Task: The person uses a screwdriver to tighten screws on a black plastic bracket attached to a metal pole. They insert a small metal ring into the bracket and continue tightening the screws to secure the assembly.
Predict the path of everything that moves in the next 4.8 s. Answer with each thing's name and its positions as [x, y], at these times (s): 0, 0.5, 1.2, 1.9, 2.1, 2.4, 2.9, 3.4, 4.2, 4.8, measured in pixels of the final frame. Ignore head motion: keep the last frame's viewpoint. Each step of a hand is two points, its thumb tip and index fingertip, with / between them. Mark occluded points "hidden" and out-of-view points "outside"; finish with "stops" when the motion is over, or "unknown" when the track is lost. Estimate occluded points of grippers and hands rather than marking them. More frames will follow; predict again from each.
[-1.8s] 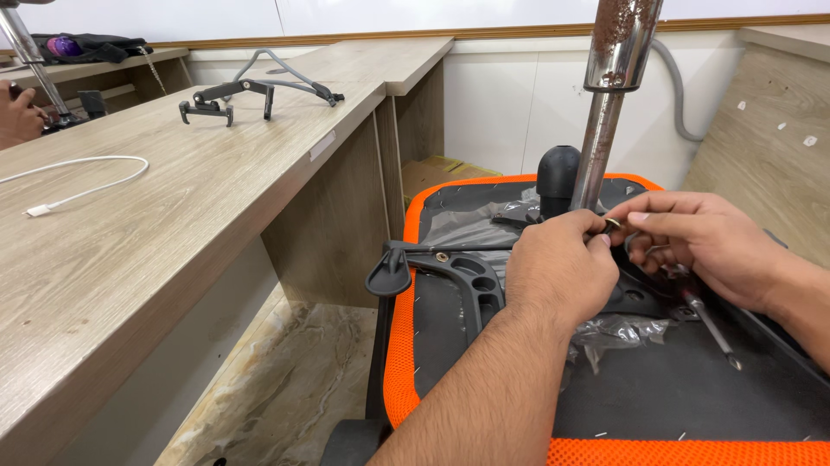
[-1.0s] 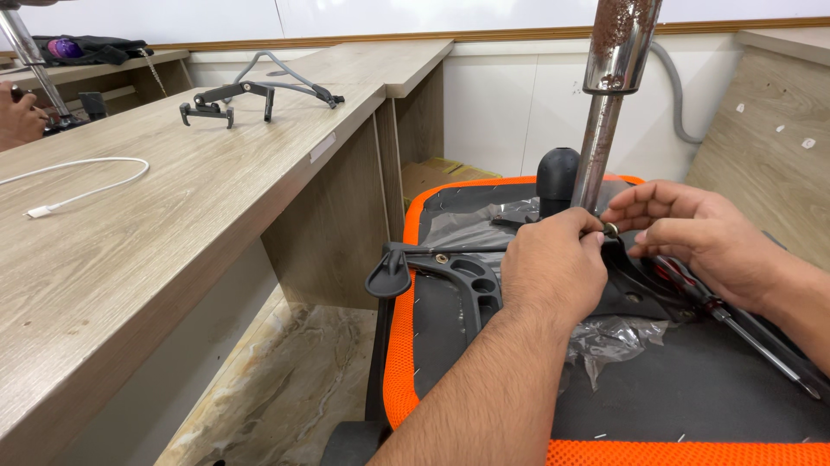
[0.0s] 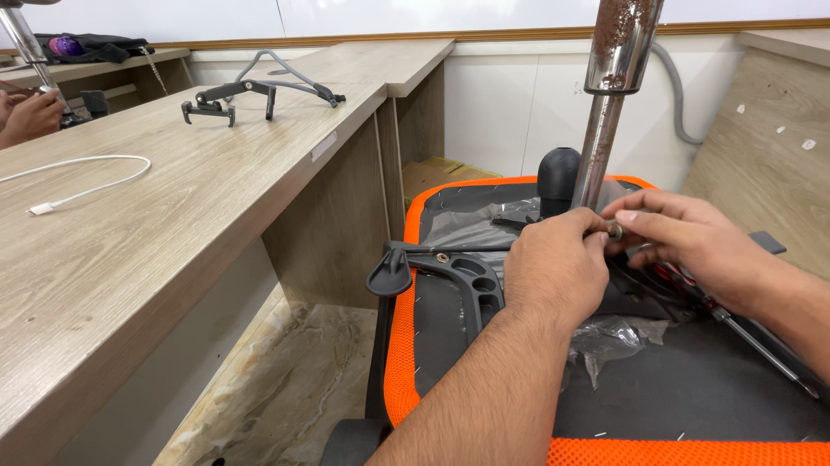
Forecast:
left hand: [602, 236]/[604, 236] [605, 222]/[593, 244] [593, 215]/[582, 249] stops
right hand: [629, 219]/[611, 220] [623, 210]/[608, 222] [610, 222]/[595, 220] [626, 216]/[602, 218] [622, 231]/[601, 214] [622, 243]/[604, 218] [613, 215]/[599, 220] [614, 218]/[591, 217] [614, 227]/[594, 216] [607, 222]/[591, 214]

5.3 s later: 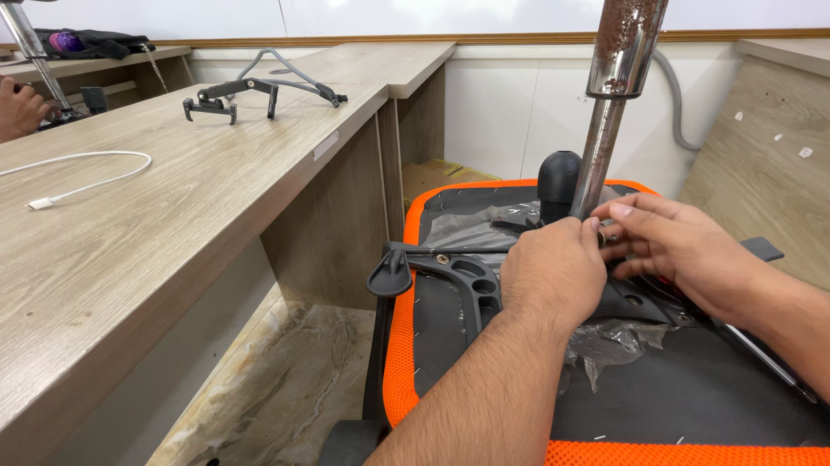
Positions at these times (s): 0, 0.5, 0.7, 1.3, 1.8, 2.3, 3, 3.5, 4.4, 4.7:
right hand: [622, 219]/[597, 225] [612, 241]/[588, 218] [607, 227]/[588, 229] [606, 216]/[586, 237] [612, 221]/[593, 229] [621, 212]/[594, 218] [627, 215]/[602, 223] [628, 222]/[609, 214] [625, 225]/[603, 222] [624, 232]/[605, 220]

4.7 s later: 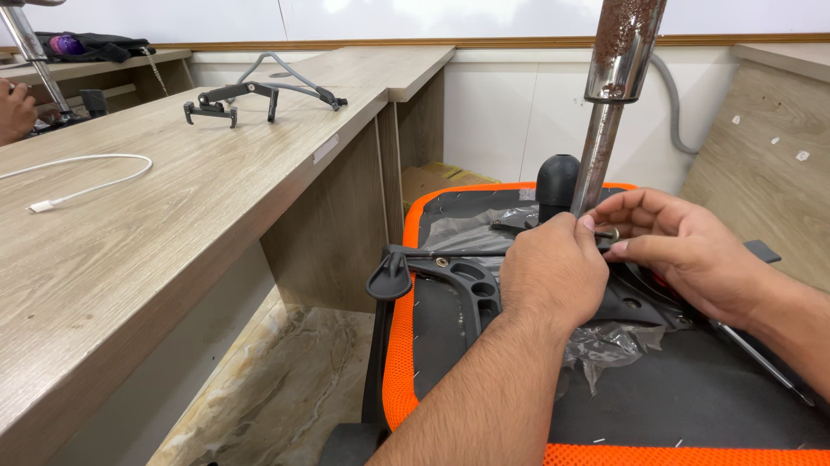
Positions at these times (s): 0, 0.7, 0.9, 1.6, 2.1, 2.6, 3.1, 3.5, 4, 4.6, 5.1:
small screw with metal ring washer: [610, 234] [608, 236] [604, 233] [606, 233] [606, 236] [611, 239] [608, 238] [608, 236] [605, 236] [598, 234] [582, 223]
left hand: [586, 218]/[582, 250] [586, 221]/[584, 254] [586, 219]/[582, 252] [585, 219]/[582, 250] [587, 220]/[584, 252] [592, 223]/[587, 252] [589, 222]/[586, 253] [590, 221]/[585, 253] [587, 221]/[583, 251] [602, 247]/[592, 248] [582, 244]/[571, 238]
right hand: [622, 236]/[603, 224] [634, 226]/[603, 223] [623, 222]/[596, 229] [627, 231]/[601, 220] [619, 220]/[598, 223] [617, 209]/[593, 228] [623, 226]/[597, 225] [615, 216]/[592, 234] [616, 221]/[596, 233] [621, 223]/[614, 216] [653, 250]/[662, 239]

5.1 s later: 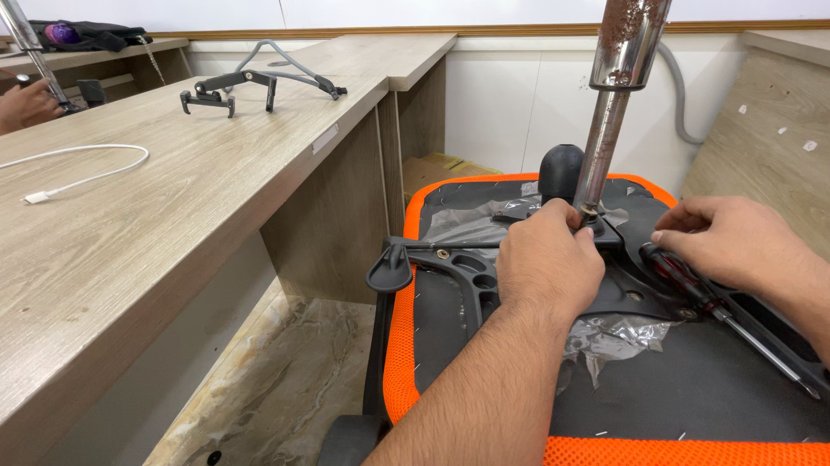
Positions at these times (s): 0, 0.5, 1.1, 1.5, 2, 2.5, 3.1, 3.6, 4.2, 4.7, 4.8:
red and black screwdriver: [711, 304] [716, 257] [711, 196] [711, 196] [701, 193] [694, 195] [679, 202] [682, 217] [676, 228] [683, 221] [688, 219]
small screw with metal ring washer: [587, 215] [590, 236] [604, 258] hidden hidden hidden [581, 245] stops
left hand: [587, 236]/[575, 229] [585, 256]/[586, 243] [605, 273]/[591, 268] [602, 279]/[582, 276] [593, 263]/[574, 240] [590, 262]/[573, 241] [573, 266]/[567, 229] [570, 264]/[565, 227] [578, 260]/[576, 236] [580, 257]/[581, 244] [583, 256]/[583, 245]
right hand: [659, 242]/[668, 231] [667, 196]/[680, 175] [818, 141]/[788, 128] [818, 132]/[810, 113] [779, 139]/[807, 117] [760, 139]/[787, 112] [729, 155]/[770, 139] [745, 175]/[764, 172] [748, 190]/[734, 173] [705, 191]/[698, 169] [706, 184]/[701, 154]

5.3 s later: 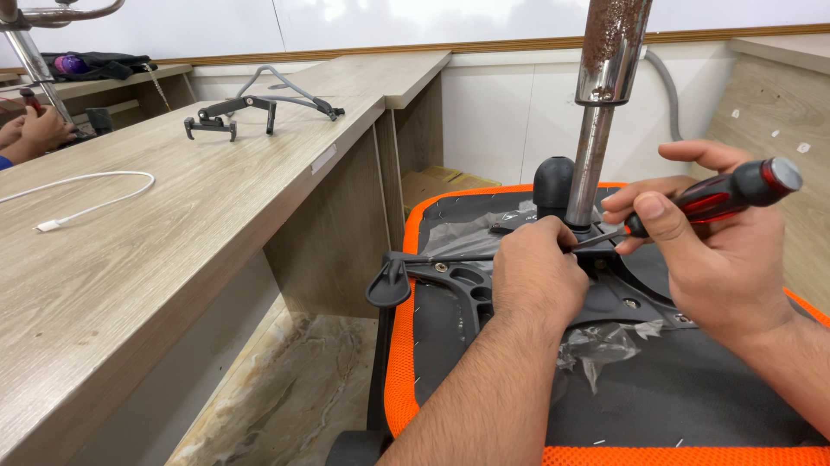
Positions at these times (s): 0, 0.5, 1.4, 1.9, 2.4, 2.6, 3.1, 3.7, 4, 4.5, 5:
red and black screwdriver: [642, 224] [641, 215] [657, 201] [649, 202] [660, 199] [660, 199] [658, 198] [662, 201] [671, 199] [716, 186] [702, 179]
small screw with metal ring washer: hidden hidden hidden hidden hidden hidden hidden hidden [585, 261] [574, 239] [574, 237]
left hand: [572, 260]/[570, 245] [571, 260]/[568, 247] [581, 269]/[566, 257] [579, 277]/[571, 263] [578, 270]/[577, 262] [577, 266]/[576, 258] [579, 271]/[574, 259] [577, 277]/[575, 259] [576, 282]/[577, 256] [577, 246]/[573, 229] [583, 244]/[580, 231]
right hand: [648, 204]/[665, 150] [635, 203]/[637, 189] [685, 177]/[655, 171] [647, 177]/[653, 182] [661, 170]/[663, 179] [660, 171]/[660, 181] [676, 161]/[672, 163] [669, 168]/[669, 179] [700, 163]/[687, 159] [745, 147]/[751, 145] [740, 135]/[741, 130]

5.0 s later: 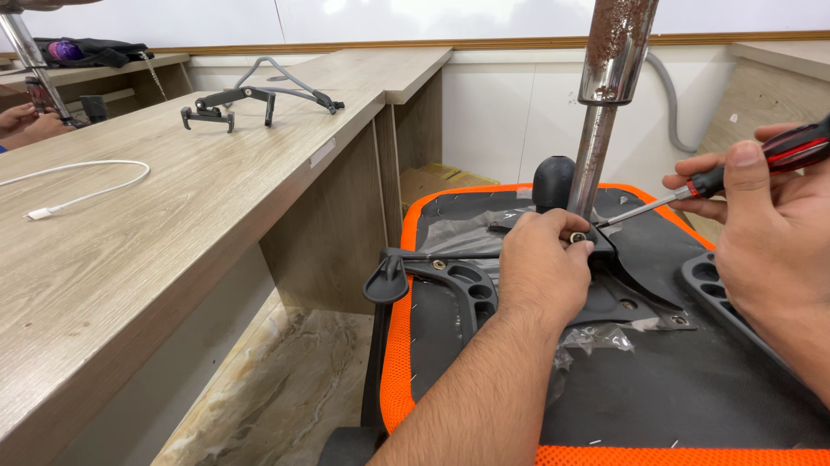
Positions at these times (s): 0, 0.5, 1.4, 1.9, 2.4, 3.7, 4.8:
red and black screwdriver: [708, 183] [725, 185] [735, 187] [736, 192] [723, 200] [716, 207] [701, 204]
small screw with metal ring washer: [577, 238] [582, 246] [629, 258] [634, 240] [635, 241] hidden hidden
left hand: [586, 245]/[583, 232] [593, 254]/[586, 243] [631, 271]/[620, 257] [650, 254]/[632, 251] [648, 252]/[632, 250] [653, 242]/[645, 249] [644, 248]/[637, 245]
right hand: [749, 139]/[749, 134] [757, 137]/[753, 142] [774, 141]/[753, 149] [778, 145]/[780, 144] [741, 164]/[764, 151] [713, 182]/[740, 156] [685, 196]/[704, 153]

